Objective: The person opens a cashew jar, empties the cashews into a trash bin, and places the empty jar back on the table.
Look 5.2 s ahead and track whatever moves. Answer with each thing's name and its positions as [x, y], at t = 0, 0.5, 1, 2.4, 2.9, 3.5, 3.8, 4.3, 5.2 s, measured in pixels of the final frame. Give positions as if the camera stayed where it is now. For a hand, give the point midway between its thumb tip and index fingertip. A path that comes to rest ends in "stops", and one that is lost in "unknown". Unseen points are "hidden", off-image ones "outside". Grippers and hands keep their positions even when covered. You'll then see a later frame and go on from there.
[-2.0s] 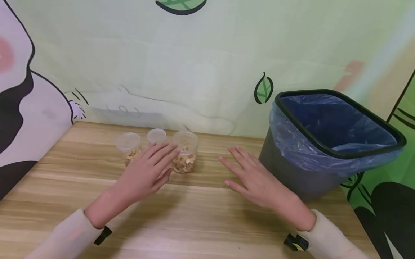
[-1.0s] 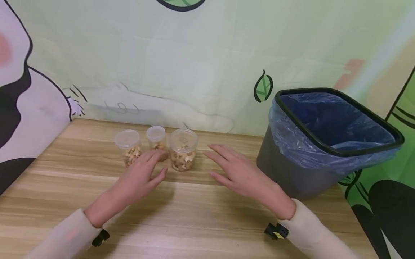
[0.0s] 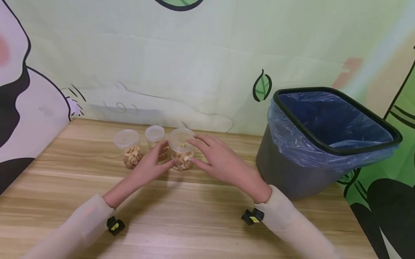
left hand: [174, 148] [175, 147] [175, 147] [184, 145] [186, 146] [186, 153] stops
right hand: [188, 147] [188, 142] [185, 137] [173, 134] [174, 142] [173, 143] [172, 146] [177, 136] [176, 141]

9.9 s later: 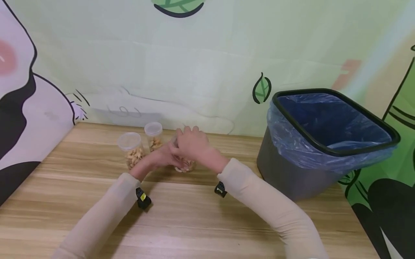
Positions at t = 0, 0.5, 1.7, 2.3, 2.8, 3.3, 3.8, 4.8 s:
large clear jar lid: [185, 142] [184, 143] [197, 131] [200, 132] [202, 132] [214, 136] [214, 151] [215, 149]
right hand: [178, 141] [175, 147] [193, 134] [194, 133] [199, 131] [206, 136] [210, 147] [211, 147]

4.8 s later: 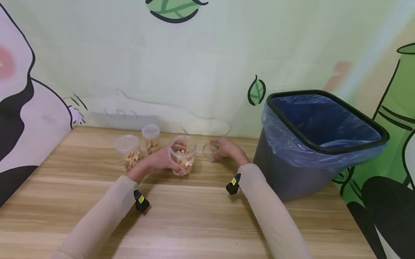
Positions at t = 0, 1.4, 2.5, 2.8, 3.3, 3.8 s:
gray trash bin with blue liner: [314, 144] [314, 144] [300, 138] [279, 130] [272, 130] hidden
right hand: [208, 148] [289, 147] [336, 134] [312, 124] [306, 119] unknown

